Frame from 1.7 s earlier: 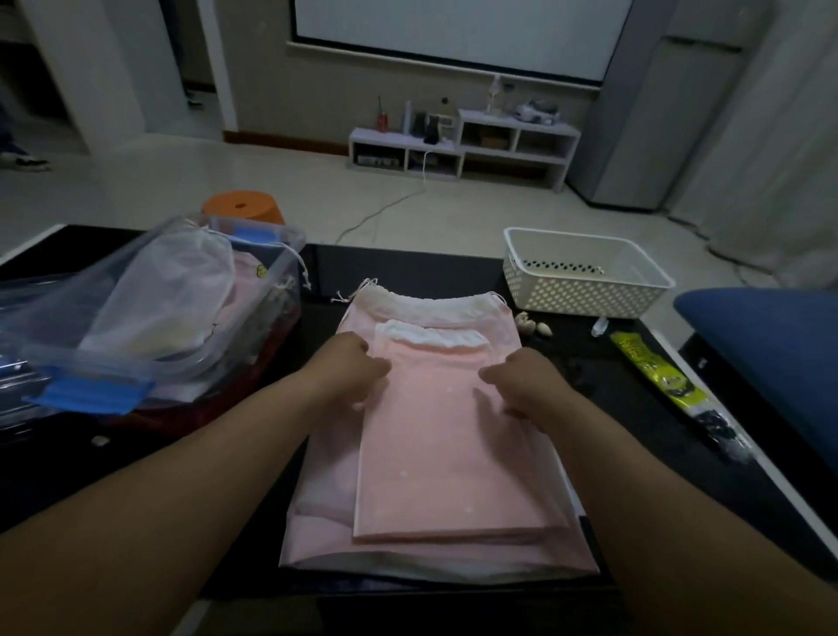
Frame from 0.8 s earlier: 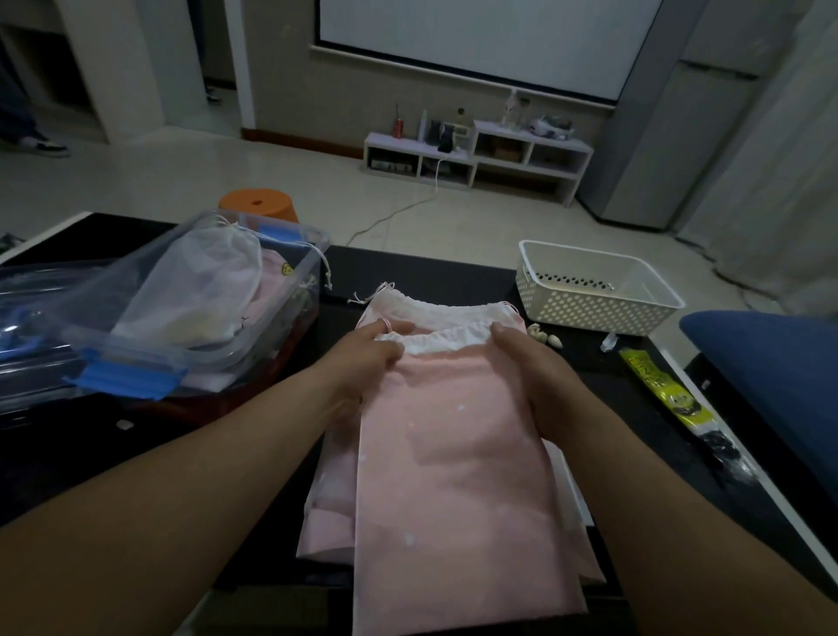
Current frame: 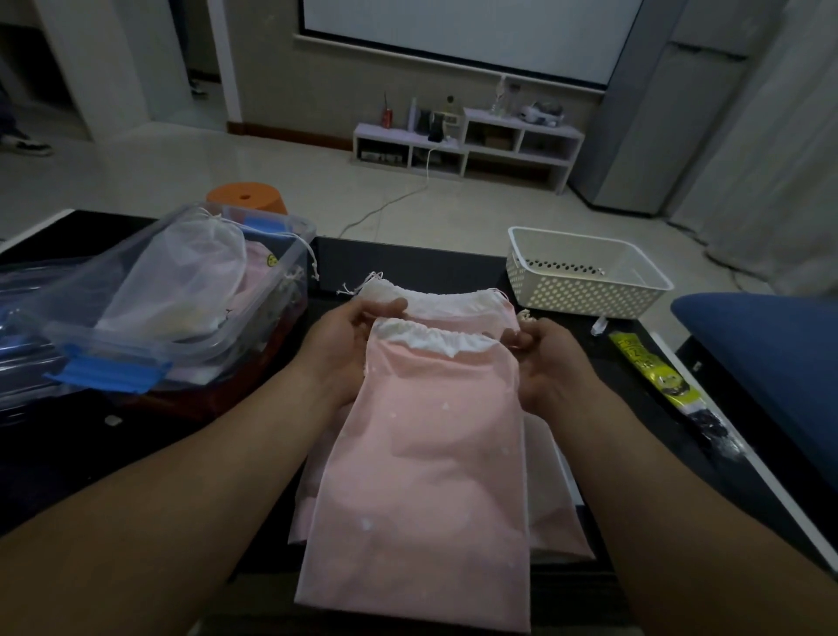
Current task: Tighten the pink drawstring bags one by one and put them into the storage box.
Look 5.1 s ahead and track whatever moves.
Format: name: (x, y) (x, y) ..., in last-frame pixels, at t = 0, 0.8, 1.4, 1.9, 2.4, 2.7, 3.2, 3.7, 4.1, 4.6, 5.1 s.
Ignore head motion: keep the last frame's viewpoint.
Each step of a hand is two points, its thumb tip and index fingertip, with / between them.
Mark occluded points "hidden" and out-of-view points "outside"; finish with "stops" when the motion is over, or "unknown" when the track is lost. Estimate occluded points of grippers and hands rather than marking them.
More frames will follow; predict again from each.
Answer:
small pink drawstring bag: (426, 472) (427, 487) (419, 497) (413, 491) (381, 496) (391, 499) (437, 496) (446, 502) (436, 506) stops
left hand: (378, 311)/(398, 319) (480, 297)/(467, 316) (425, 264)/(416, 293) (385, 270)/(385, 291) (419, 255)/(454, 269) (428, 258)/(451, 279) (456, 355)/(454, 365) (449, 358)/(434, 361) (447, 367)/(441, 376) (446, 361)/(431, 373) (436, 362)/(441, 372)
right hand: (514, 333)/(524, 338) (458, 268)/(440, 280) (430, 349)/(418, 346) (439, 340)/(430, 346) (418, 363)/(408, 371) (423, 359)/(414, 365) (449, 358)/(451, 362) (455, 348)/(455, 358) (450, 350)/(450, 358) (450, 348)/(447, 349) (442, 350)/(434, 346)

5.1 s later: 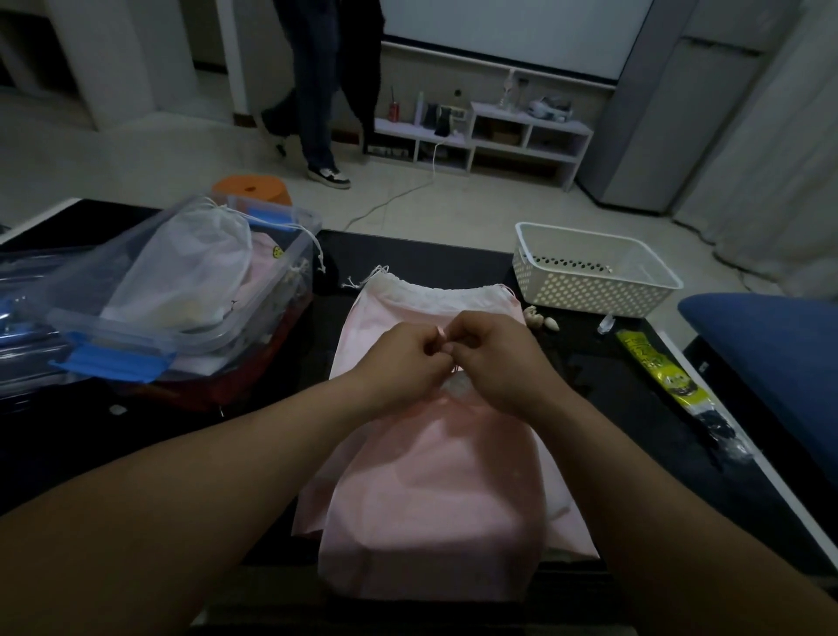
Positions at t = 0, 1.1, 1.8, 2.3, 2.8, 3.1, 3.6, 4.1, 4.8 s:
small pink drawstring bag: (439, 496) (424, 472) (397, 403) (220, 223) (193, 268) (225, 278) (226, 278) (206, 266) (206, 266)
translucent white drawstring bag: (367, 334) (367, 334) (367, 334) (367, 334) (367, 334) (367, 334) (367, 334) (367, 334) (441, 407)
left hand: (442, 356)/(446, 367) (410, 320)/(410, 370) (340, 371)/(356, 377) (91, 236)/(88, 239) (194, 292)/(201, 288) (203, 326)/(197, 309) (199, 318)/(196, 297) (386, 335)/(384, 329) (380, 355)/(348, 341)
right hand: (448, 345)/(440, 340) (463, 341)/(461, 348) (443, 283)/(431, 301) (269, 108)/(267, 124) (175, 254)/(185, 205) (216, 305)/(235, 273) (197, 246)/(220, 231) (462, 318)/(464, 342) (520, 376)/(521, 382)

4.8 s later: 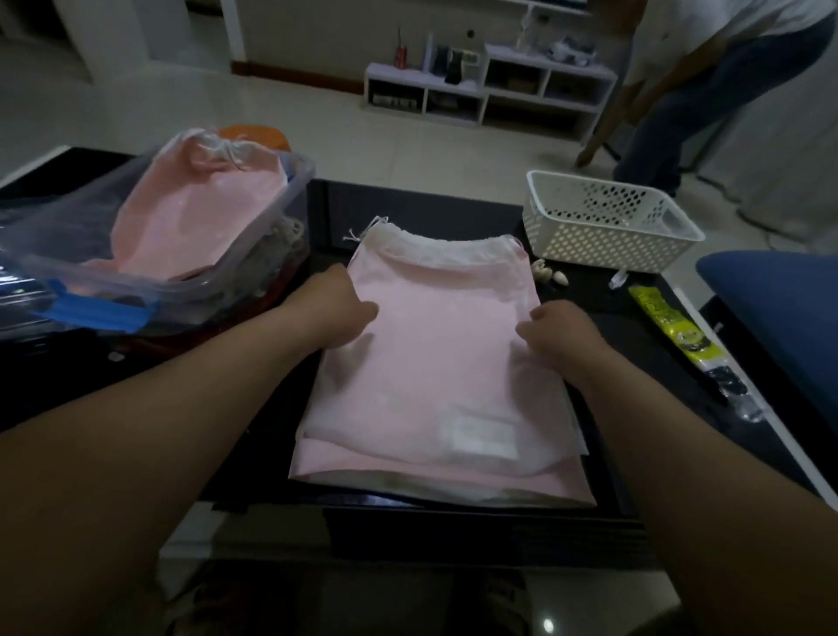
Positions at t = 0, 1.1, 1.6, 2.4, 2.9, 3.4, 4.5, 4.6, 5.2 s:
translucent white drawstring bag: (443, 361) (440, 462) (446, 451) (442, 433) (446, 444) (440, 440) (440, 447) (439, 445) (449, 440)
left hand: (379, 306)/(347, 293) (362, 303)/(385, 298) (393, 273)/(403, 298) (346, 274)/(336, 266) (343, 265)/(340, 264) (345, 182)/(356, 204) (422, 183)/(436, 193) (434, 190)/(428, 217) (464, 330)/(459, 341)
right hand: (525, 329)/(525, 336) (500, 327)/(493, 324) (483, 290)/(470, 297) (557, 301)/(556, 284) (602, 297)/(618, 303) (638, 218)/(629, 232) (468, 309)/(452, 321) (471, 309)/(455, 320) (462, 312)/(455, 324)

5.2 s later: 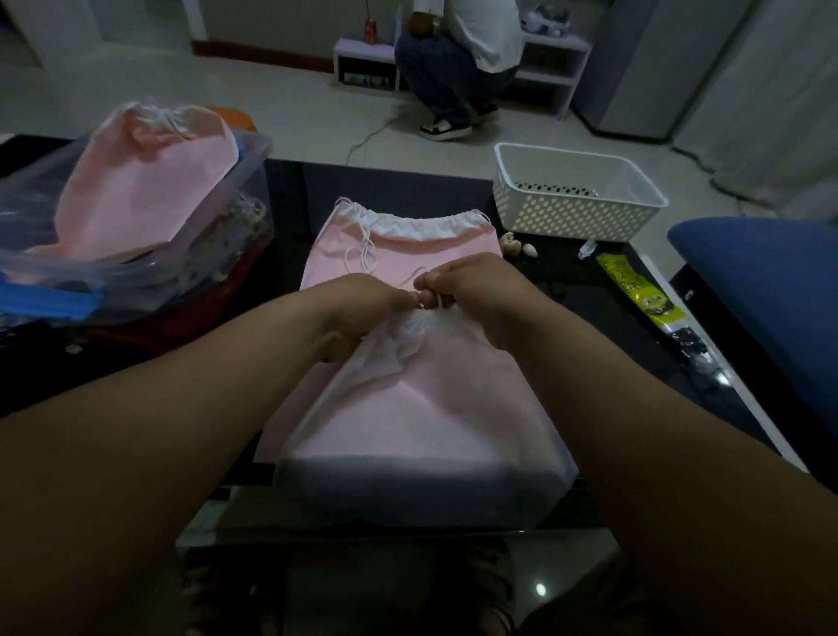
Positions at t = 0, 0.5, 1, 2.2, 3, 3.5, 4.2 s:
translucent white drawstring bag: (429, 417) (412, 413) (410, 411) (417, 416) (403, 424) (404, 410) (391, 408)
left hand: (429, 304)/(427, 315) (432, 245)/(431, 266) (426, 257)/(408, 269) (415, 289)/(407, 299) (397, 302)/(401, 309) (369, 292)/(346, 317) (346, 278)/(327, 299)
right hand: (428, 286)/(421, 298) (425, 283)/(410, 283) (428, 292)/(419, 299) (416, 278)/(418, 273) (410, 291)/(412, 290) (418, 293)/(423, 297) (425, 288)/(431, 296)

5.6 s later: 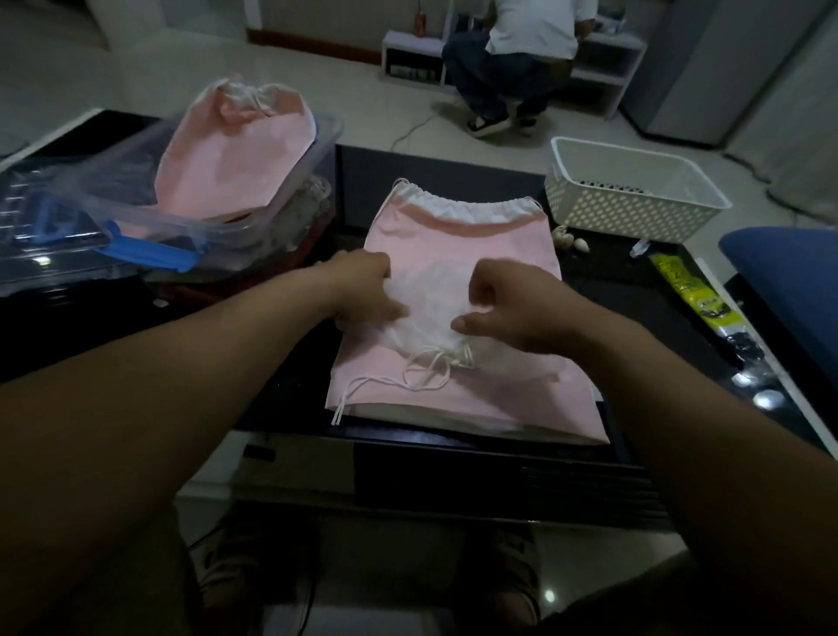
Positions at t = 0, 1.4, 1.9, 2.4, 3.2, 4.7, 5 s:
translucent white drawstring bag: (439, 312) (192, 102) (201, 145) (202, 141) (244, 156) stops
large pink drawstring bag: (461, 262) (461, 262) (461, 262) (461, 262) (465, 319) (443, 369) (447, 366)
left hand: (406, 315)/(383, 288) (178, 91)/(173, 62) (257, 203)/(255, 175) (248, 235)/(228, 213) (412, 263)/(376, 242) (398, 223)/(408, 249) (388, 207)/(419, 235)
right hand: (453, 325)/(473, 305) (228, 78)/(268, 80) (244, 190)/(253, 150) (225, 170)/(242, 153) (539, 280)/(541, 284) (503, 256)/(496, 267) (522, 241)/(513, 252)

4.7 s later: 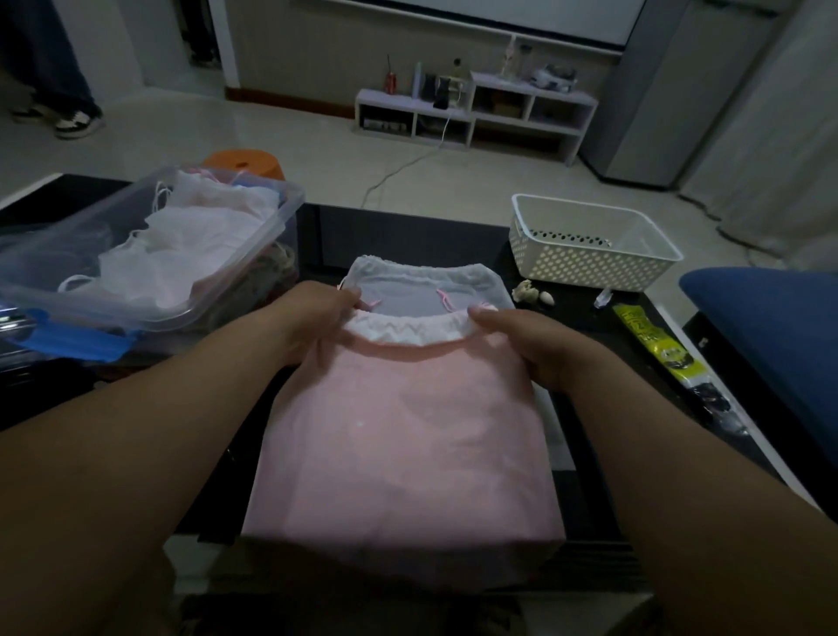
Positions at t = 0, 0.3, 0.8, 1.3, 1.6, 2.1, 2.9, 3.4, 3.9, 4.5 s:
large pink drawstring bag: (409, 446) (413, 443) (407, 441) (432, 457) (432, 464) (415, 465) (406, 476) (405, 477) (386, 480) (414, 480)
left hand: (360, 289)/(372, 314) (350, 274)/(383, 300) (322, 257)/(314, 276) (410, 269)/(405, 295) (463, 250)/(465, 274) (413, 241)/(412, 264) (384, 199)/(392, 216) (380, 212)/(386, 228) (435, 195)/(448, 208) (429, 333)/(411, 344)
right hand: (468, 319)/(462, 328) (486, 303)/(477, 314) (538, 312)/(541, 304) (574, 264)/(578, 272) (446, 215)/(423, 240) (437, 322)/(426, 328) (422, 341)/(414, 352) (432, 348)/(418, 362) (407, 345)/(413, 376) (431, 331)/(434, 363)

